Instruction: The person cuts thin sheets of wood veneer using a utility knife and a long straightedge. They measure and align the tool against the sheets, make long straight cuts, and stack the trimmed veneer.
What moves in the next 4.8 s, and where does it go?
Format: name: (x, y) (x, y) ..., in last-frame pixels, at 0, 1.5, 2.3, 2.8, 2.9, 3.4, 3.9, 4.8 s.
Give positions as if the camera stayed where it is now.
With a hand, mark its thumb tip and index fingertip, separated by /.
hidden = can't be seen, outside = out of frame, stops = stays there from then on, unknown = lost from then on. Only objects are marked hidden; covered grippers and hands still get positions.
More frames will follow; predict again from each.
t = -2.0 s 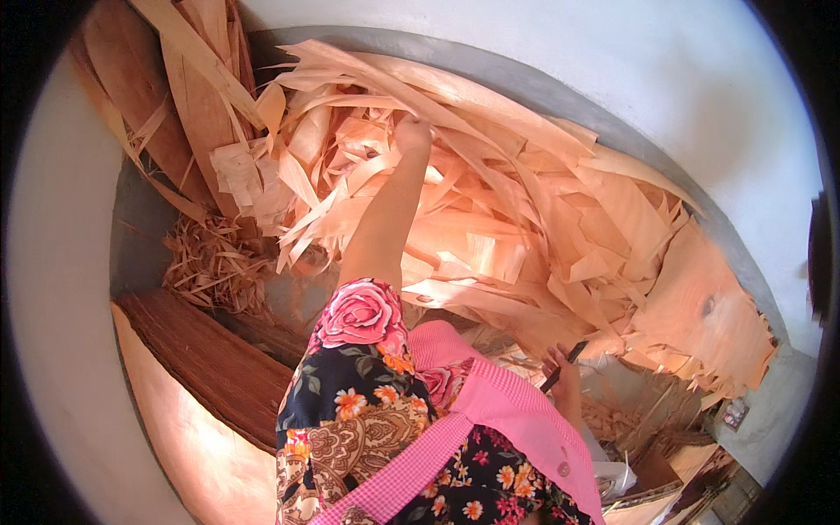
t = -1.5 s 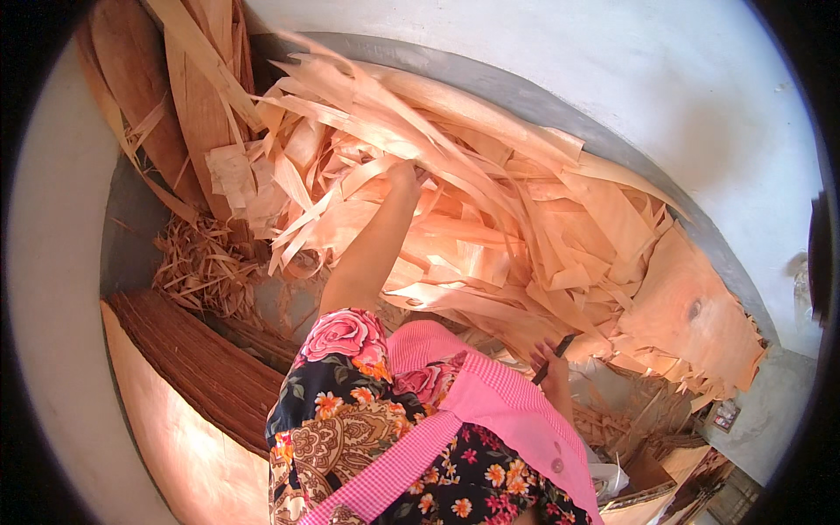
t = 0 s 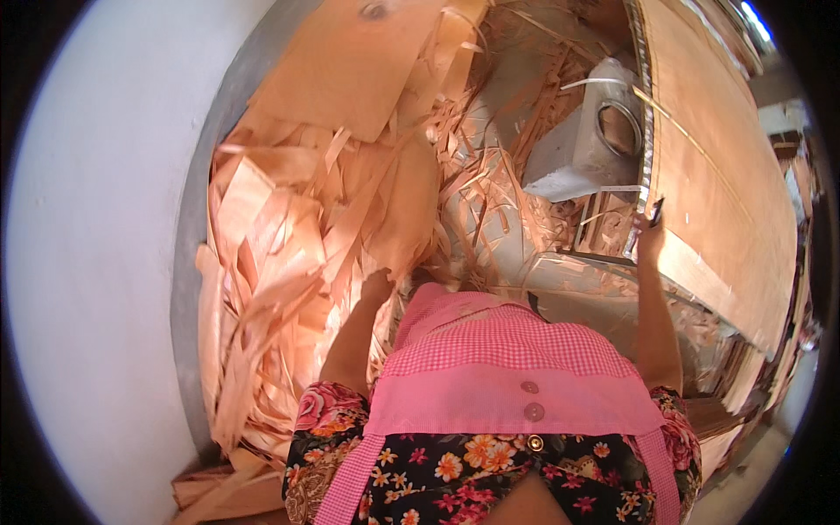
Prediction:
black utility knife: (656, 211) (650, 80) outside outside outside outside outside outside
wide veneer sheet with a dark knot: (348, 59) outside outside outside outside outside outside outside
bunch of loose veneer strips: (387, 184) (387, 184) (387, 184) (387, 184) outside outside outside outside
left hand: (393, 282)/(388, 271) outside outside outside outside outside outside outside
right hand: (643, 214)/(652, 205) (647, 76)/(653, 80) outside outside outside outside outside outside

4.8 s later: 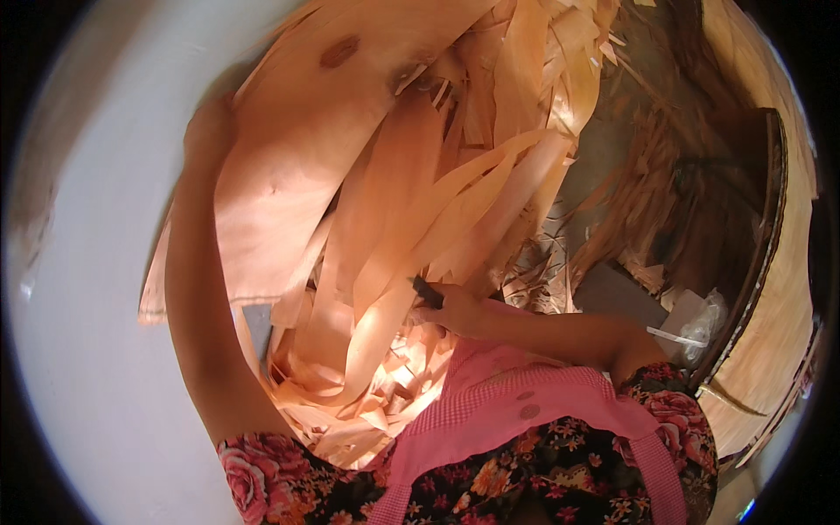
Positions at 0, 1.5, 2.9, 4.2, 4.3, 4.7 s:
black utility knife: (428, 293) (466, 353) (499, 356) outside (680, 514) (707, 490)
wide veneer sheet with a dark knot: (302, 144) (348, 276) (742, 447) stops
long tapered veneer strip: hidden hidden (293, 351) outside (687, 516) (711, 492)
bunch of loose veneer strips: (440, 230) (465, 279) (466, 316) hidden hidden hidden
left hand: (229, 102)/(231, 104) (345, 278)/(350, 257) (319, 345)/(316, 339) outside (687, 521)/(687, 519) (707, 496)/(708, 497)
right hand: (413, 315)/(419, 311) (444, 337)/(448, 338) (474, 334)/(478, 340) outside (678, 513)/(681, 517) (709, 490)/(710, 488)

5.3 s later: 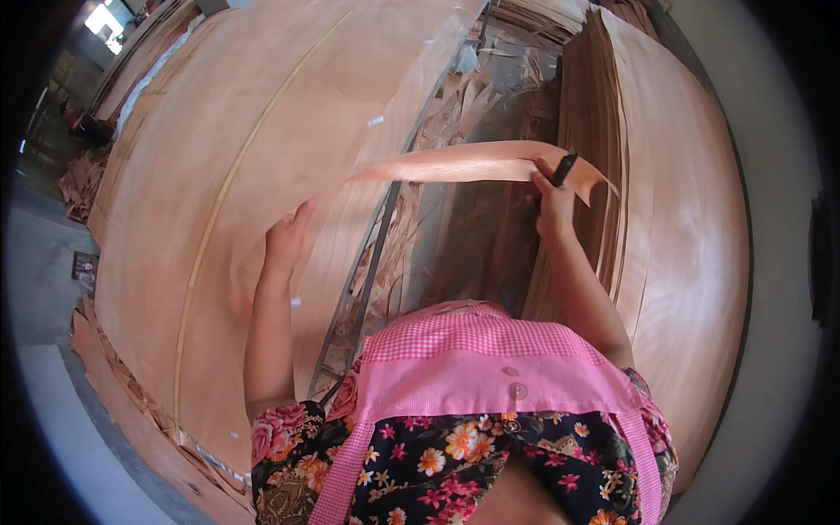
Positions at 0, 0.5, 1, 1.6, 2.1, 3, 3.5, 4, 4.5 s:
black utility knife: (562, 172) (590, 144) (570, 109) (527, 38) (287, 312) (236, 328) (299, 239) (277, 276) (262, 297)
long tapered veneer strip: (400, 168) (445, 147) (430, 136) (460, 81) (240, 385) (238, 432) (245, 390) (237, 410) (237, 422)
left hand: (305, 202)/(299, 204) (308, 169)/(316, 163) (323, 168)/(331, 165) (402, 165)/(402, 171) (228, 464)/(230, 464) (252, 475)/(232, 467) (241, 466)/(233, 455) (235, 477)/(226, 466) (244, 483)/(229, 474)
right hand: (536, 173)/(537, 161) (569, 150)/(569, 140) (556, 107)/(552, 100) (515, 39)/(509, 33) (278, 323)/(274, 310) (239, 340)/(234, 321) (298, 258)/(314, 235) (275, 292)/(289, 291) (264, 313)/(277, 310)

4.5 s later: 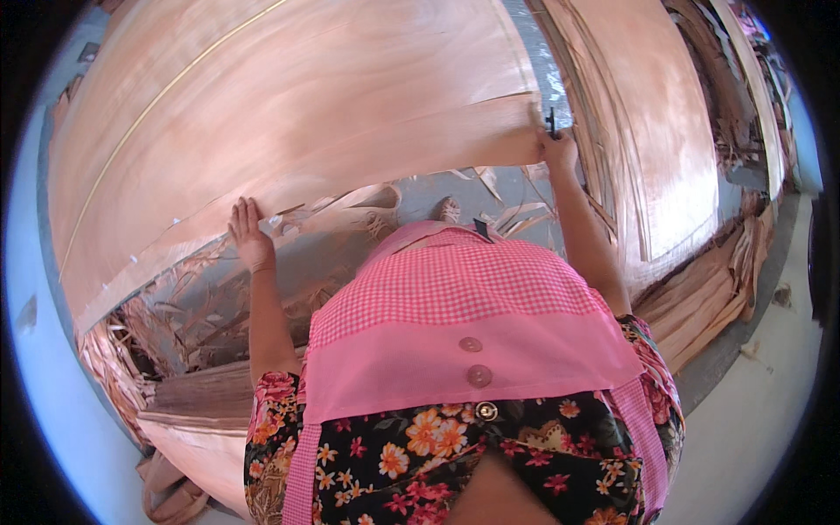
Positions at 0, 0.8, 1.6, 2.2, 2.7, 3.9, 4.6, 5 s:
black utility knife: (551, 125) (497, 93) (555, 104) (612, 140) (613, 229) (470, 146) (231, 198) (225, 215)
long tapered veneer strip: (374, 160) (321, 180) (390, 149) (397, 166) (333, 214) (272, 190) (195, 226) (176, 245)
left hand: (254, 224)/(250, 200) (245, 221)/(225, 210) (272, 190)/(247, 162) (270, 202)/(240, 174) (243, 217)/(234, 200) (215, 215)/(210, 210) (160, 248)/(165, 250) (132, 259)/(135, 259)
right hand: (538, 131)/(541, 141) (480, 102)/(486, 108) (545, 121)/(559, 109) (590, 140)/(591, 139) (584, 222)/(595, 220) (462, 147)/(464, 129) (218, 198)/(225, 194) (215, 214)/(220, 210)

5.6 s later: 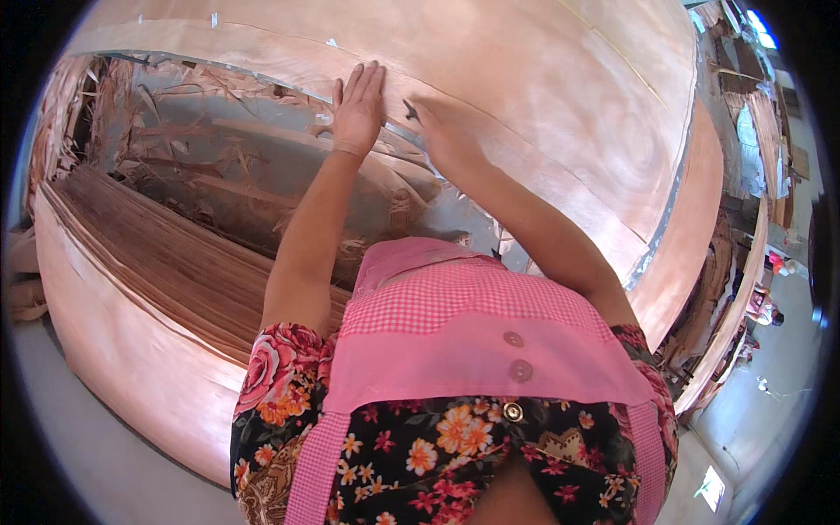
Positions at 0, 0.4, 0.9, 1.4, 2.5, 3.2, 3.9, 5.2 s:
black utility knife: (412, 112) (407, 134) (373, 85) (504, 107) (663, 285) (669, 321) (655, 351) (649, 246)
long tapered veneer strip: (479, 138) (466, 133) (453, 138) (577, 168) (643, 270) (656, 306) (656, 337) (646, 248)
white tape strip: hidden hidden hidden hidden hidden (665, 322) (654, 348) (642, 253)
left hand: (380, 95)/(382, 70) (365, 88)/(363, 64) (399, 104)/(349, 60) (504, 128)/(494, 88) (640, 262)/(644, 256) (657, 302)/(662, 298) (652, 338)/(656, 336) (645, 245)/(652, 244)
right hand: (430, 132)/(421, 102) (422, 153)/(414, 121) (398, 87)/(376, 77) (524, 124)/(514, 105) (664, 289)/(664, 283) (668, 322)/(667, 322) (655, 349)/(656, 347) (646, 245)/(644, 248)

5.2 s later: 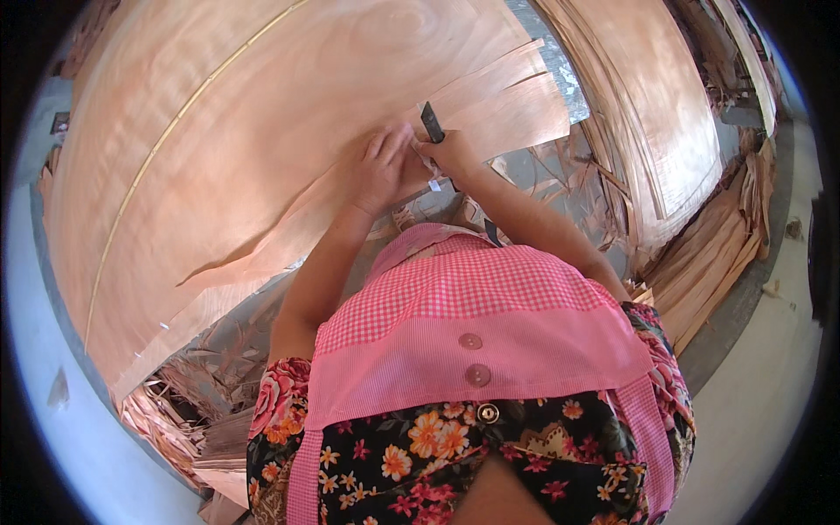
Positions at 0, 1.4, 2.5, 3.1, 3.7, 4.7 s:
black utility knife: (434, 131) (730, 67) (202, 413) (144, 426) (137, 410) (144, 417)
long tapered veneer strip: (413, 160) (194, 334) stops
white tape strip: (432, 176) (727, 68) (204, 411) (147, 427) (141, 413) (141, 416)
thin veneer offcut: (335, 168) (335, 168) (117, 371) (111, 417) hidden hidden
left hand: (402, 162)/(408, 134) (728, 65)/(728, 63) (115, 393)/(116, 390) (136, 416)/(131, 412) (138, 410)/(134, 407) (137, 417)/(135, 415)
right hand: (418, 147)/(423, 154) (729, 67)/(727, 70) (196, 406)/(196, 396) (144, 426)/(144, 424) (138, 412)/(139, 411) (145, 419)/(147, 418)

